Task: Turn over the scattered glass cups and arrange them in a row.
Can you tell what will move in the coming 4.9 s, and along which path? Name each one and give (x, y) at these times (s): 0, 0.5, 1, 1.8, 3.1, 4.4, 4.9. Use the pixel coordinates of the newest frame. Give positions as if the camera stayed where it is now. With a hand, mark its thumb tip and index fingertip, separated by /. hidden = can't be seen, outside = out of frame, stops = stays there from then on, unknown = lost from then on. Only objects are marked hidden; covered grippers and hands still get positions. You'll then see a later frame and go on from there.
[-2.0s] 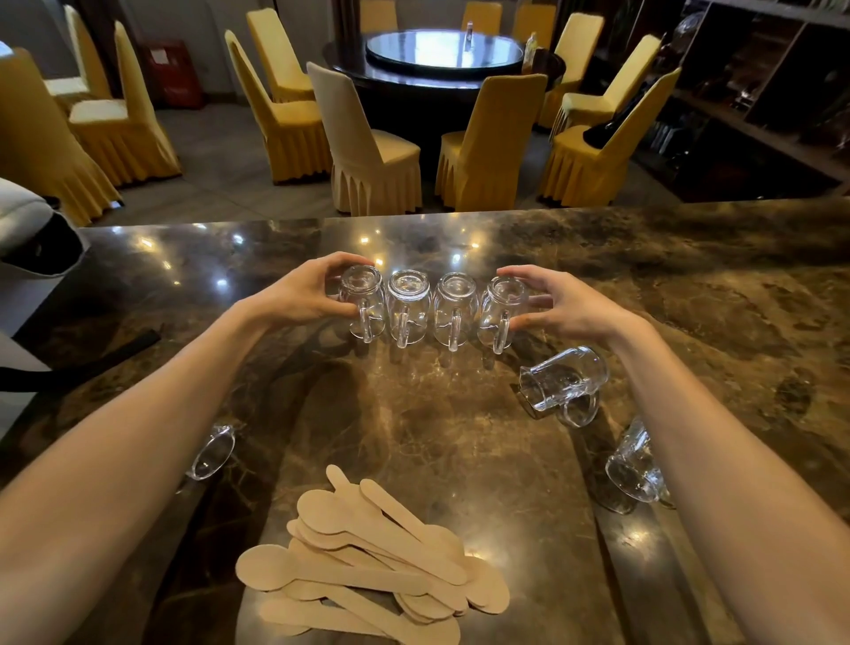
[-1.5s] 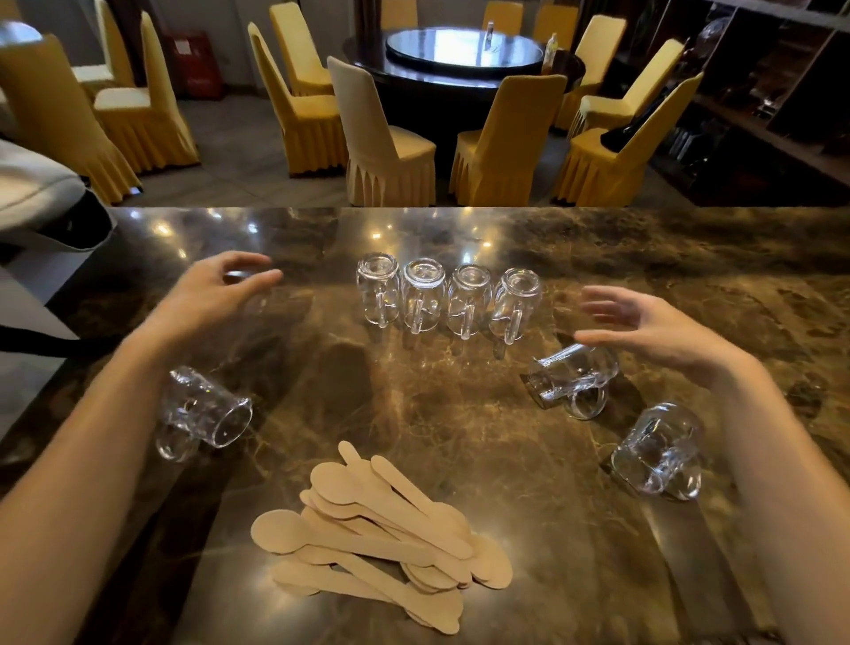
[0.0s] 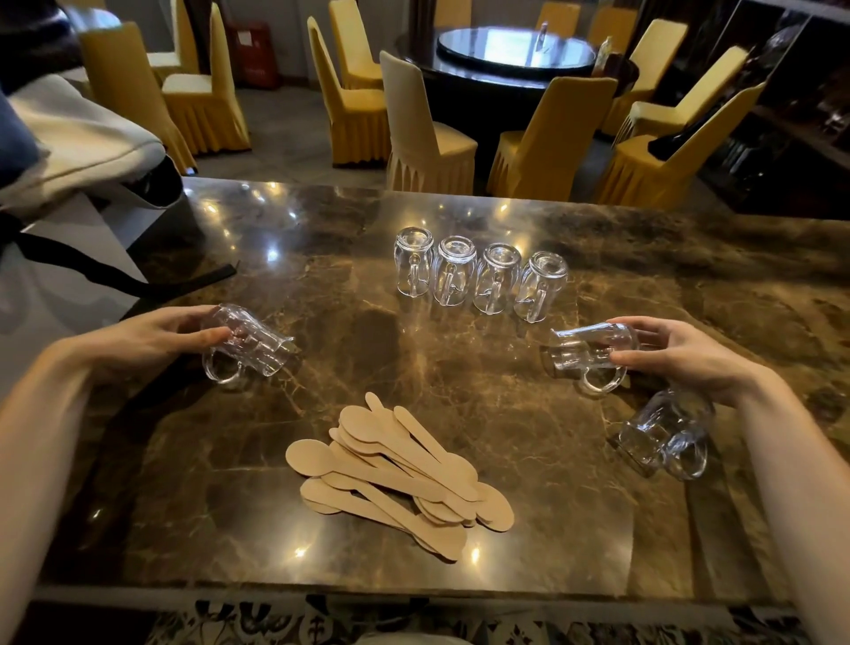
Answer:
clear glass cup with handle: (250, 343) (291, 309) (339, 265) (366, 254) stops
clear glass cup with handle: (588, 351) (590, 337) (588, 306) (591, 294) stops
clear glass cup with handle: (665, 432) (665, 432) (665, 432) (665, 432) (665, 432) (662, 424) (618, 404)
left hand: (227, 332)/(251, 322) (307, 304)/(287, 266) (365, 258)/(329, 224) (392, 255)/(360, 216) (348, 276)/(325, 239) (332, 351)/(312, 317) (331, 350)/(312, 316)
right hand: (613, 360)/(604, 328) (589, 332)/(613, 306) (570, 293)/(602, 264) (572, 284)/(602, 254) (622, 315)/(656, 299) (682, 439)/(678, 447) (632, 412)/(613, 413)

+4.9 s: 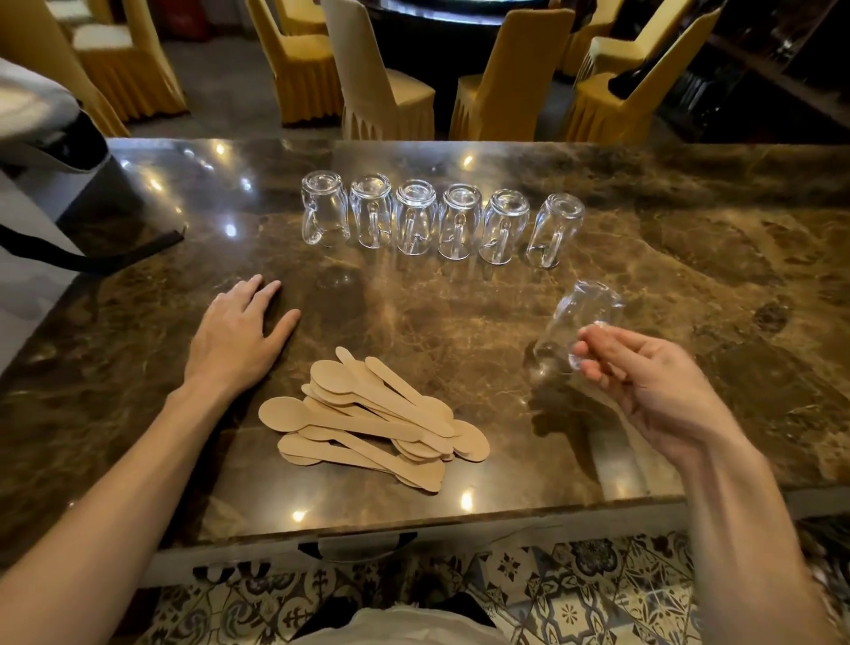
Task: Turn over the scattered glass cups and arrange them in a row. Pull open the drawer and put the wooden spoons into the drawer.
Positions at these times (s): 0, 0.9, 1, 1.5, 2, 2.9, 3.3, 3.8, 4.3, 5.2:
clear glass cup with handle: (579, 327) (248, 175) (256, 182) (282, 199) (294, 204) stops
white drawer with dark handle: (359, 547) (359, 547) (359, 547) (359, 547) (359, 547) (359, 547) (359, 547) (349, 555) outside outside
left hand: (296, 308)/(272, 276) (291, 307)/(267, 274) (291, 306)/(267, 273) (289, 304)/(268, 272) (290, 305)/(267, 272) (287, 309)/(268, 279) (288, 313)/(271, 284) (285, 318)/(273, 287) (290, 319)/(276, 288) (286, 324)/(275, 299)
right hand: (593, 333)/(576, 337) (196, 207)/(204, 212) (203, 206)/(211, 215) (240, 215)/(243, 227) (253, 215)/(261, 221) (322, 454)/(378, 348) (401, 525)/(372, 543) (392, 537)/(371, 536) outside outside

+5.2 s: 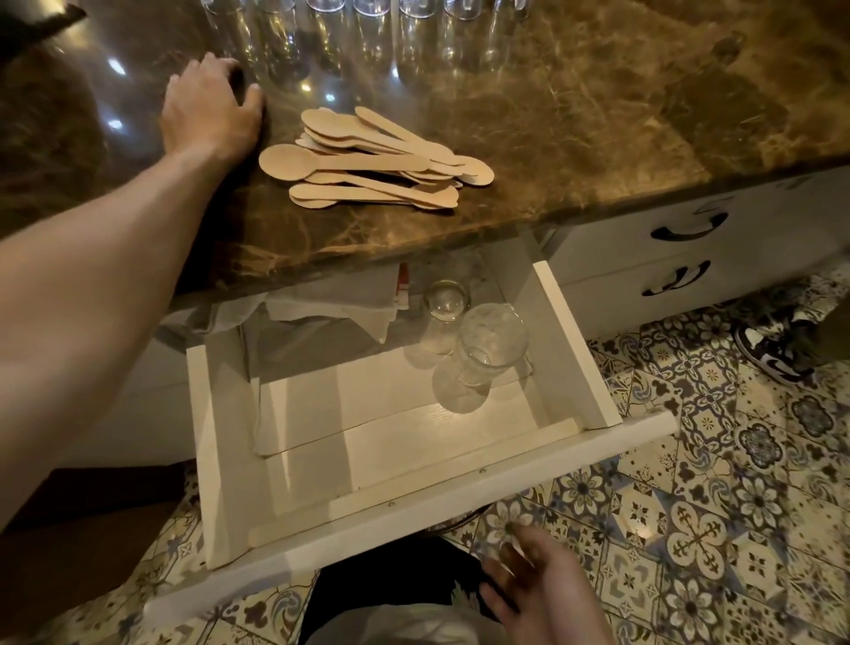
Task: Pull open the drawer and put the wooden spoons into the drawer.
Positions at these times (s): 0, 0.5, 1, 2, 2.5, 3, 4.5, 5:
bunch of wooden spoons: (375, 161) (375, 161) (356, 153) (343, 124) (501, 92) (479, 404) (465, 420) (445, 379)
left hand: (258, 82)/(235, 63) (258, 78)/(235, 61) (259, 73)/(233, 57) (273, 157)/(250, 123) (279, 167)/(251, 129) stops
right hand: (503, 508)/(490, 515) (366, 222)/(392, 121) (359, 206)/(380, 147) (363, 163)/(376, 132) (424, 187)/(444, 194) (460, 433)/(468, 416) (515, 419)/(528, 419) (366, 127)/(364, 139)

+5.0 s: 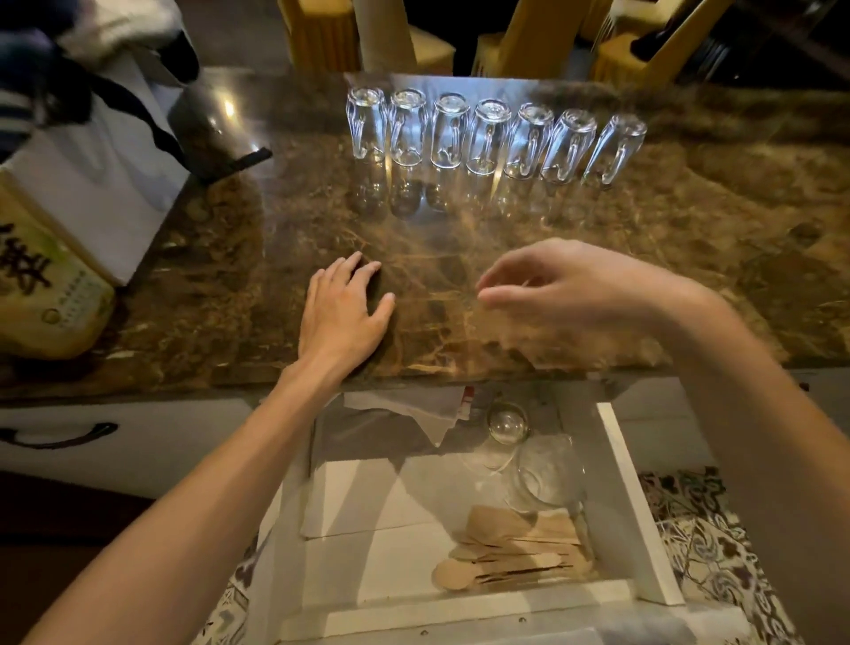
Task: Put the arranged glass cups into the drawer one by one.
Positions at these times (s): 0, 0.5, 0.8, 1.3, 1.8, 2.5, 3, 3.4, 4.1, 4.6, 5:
clear glass cup with handle: (406, 126) (406, 126) (406, 126) (410, 127) (409, 124) (408, 109) (428, 114) (423, 204) (422, 411) (418, 453) (410, 420)
clear glass cup with handle: (367, 122) (367, 122) (367, 122) (367, 127) (366, 124) (361, 117) (362, 113) (341, 195) (343, 440) (366, 467) (365, 427)
left hand: (390, 289)/(374, 255) (335, 145)/(337, 138) (350, 138)/(353, 133) (376, 142)/(374, 133) (386, 139)/(378, 136) (372, 128)/(372, 125) (376, 136)/(379, 124) (351, 252)/(361, 223) (358, 537)/(363, 518) (381, 520)/(389, 517) (383, 465)/(385, 454)
right hand: (475, 297)/(468, 297) (405, 127)/(407, 131) (392, 129)/(400, 134) (383, 129)/(388, 138) (385, 129)/(388, 134) (387, 116)/(390, 122) (404, 131)/(402, 131) (405, 256)/(400, 244) (407, 503)/(409, 495) (407, 518)/(404, 504) (398, 469)/(394, 468)

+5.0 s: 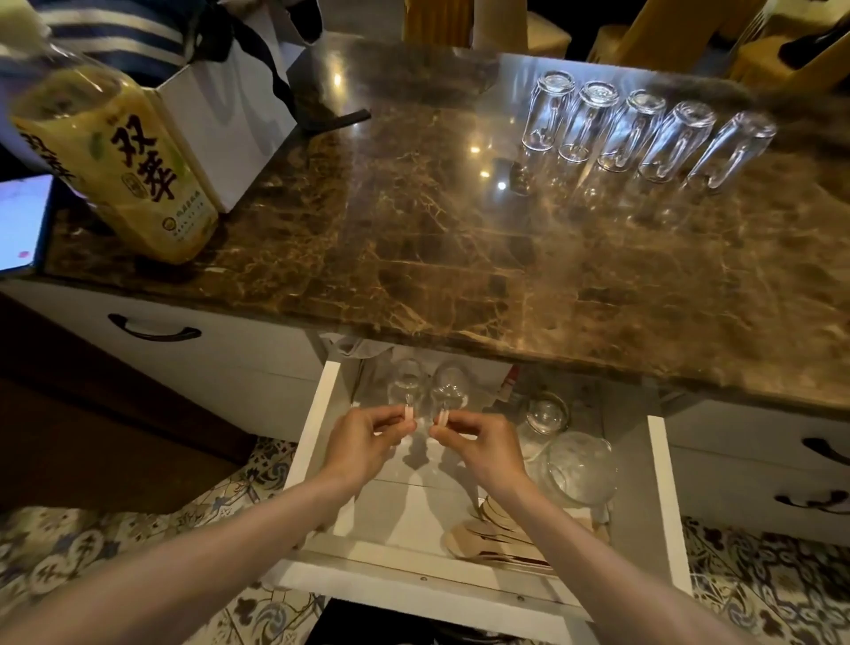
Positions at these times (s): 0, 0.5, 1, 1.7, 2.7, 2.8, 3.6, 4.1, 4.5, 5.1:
clear glass cup with handle: (547, 112) (547, 112) (547, 112) (547, 112) (547, 112) (547, 112) (555, 90) (551, 86) (543, 102) (488, 191)
clear glass cup with handle: (587, 121) (587, 121) (587, 121) (587, 121) (587, 121) (587, 121) (594, 99) (593, 99) (594, 120) (562, 219)
clear glass cup with handle: (449, 390) (422, 384) (418, 389) hidden (419, 389) stops
clear glass cup with handle: (406, 384) (385, 373) (380, 379) hidden (382, 380) stops
left hand: (416, 423)/(420, 413) (398, 406)/(401, 399) (395, 411)/(398, 410) (466, 373)/(468, 355) (547, 127)/(542, 123) (548, 129)/(541, 125) (559, 119)/(553, 115) (552, 113)/(548, 107) (538, 141)/(537, 129) (480, 242)/(485, 221)
right hand: (429, 430)/(426, 427) (405, 419)/(399, 417) (399, 421)/(399, 423) (450, 407)/(450, 404) (581, 130)/(583, 138) (582, 129)/(584, 138) (570, 119)/(568, 128) (566, 127)/(560, 138) (562, 155)/(560, 156) (519, 263)/(519, 261)

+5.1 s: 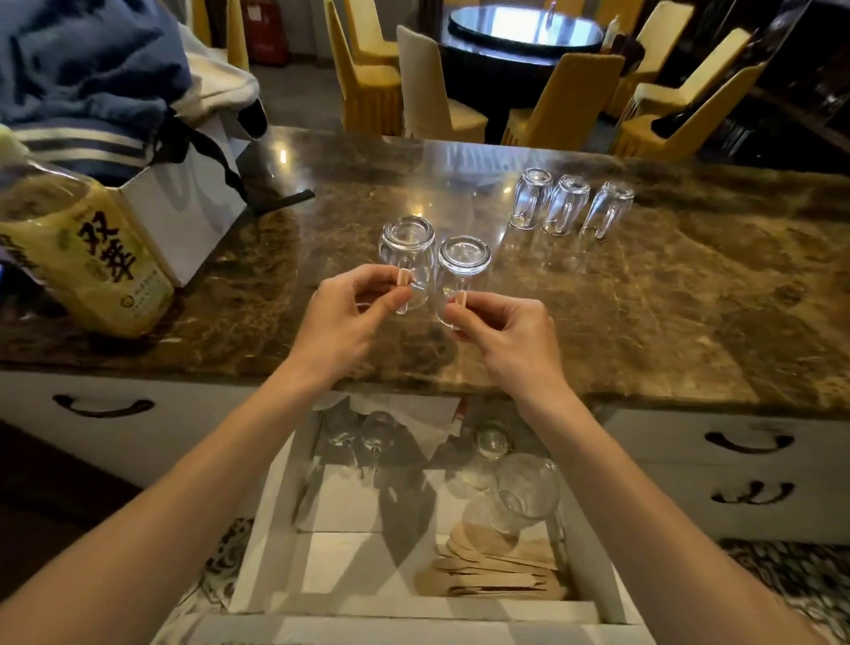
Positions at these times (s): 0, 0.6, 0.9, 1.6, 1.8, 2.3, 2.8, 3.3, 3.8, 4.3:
clear glass cup with handle: (408, 257) (378, 383) (394, 430) (414, 445) (414, 444) (410, 444) (412, 446) (412, 446) (412, 446) hidden
clear glass cup with handle: (462, 274) (432, 404) (442, 445) (454, 449) (452, 451) (449, 448) (450, 449) (450, 449) (450, 449) hidden
left hand: (408, 295)/(411, 278) (382, 431)/(385, 413) (389, 473)/(393, 459) (409, 480)/(410, 469) (409, 478)/(410, 468) (405, 479)/(408, 471) (416, 468)/(413, 476) (475, 402)/(476, 402) (511, 197)/(509, 199) (532, 206)/(524, 198)
right hand: (441, 309)/(439, 308) (414, 450)/(414, 434) (417, 482)/(420, 476) (430, 479)/(431, 476) (434, 484)/(433, 481) (430, 483)/(429, 482) (413, 490)/(433, 485) (481, 378)/(480, 393) (561, 242)/(566, 235) (560, 210)/(565, 213)

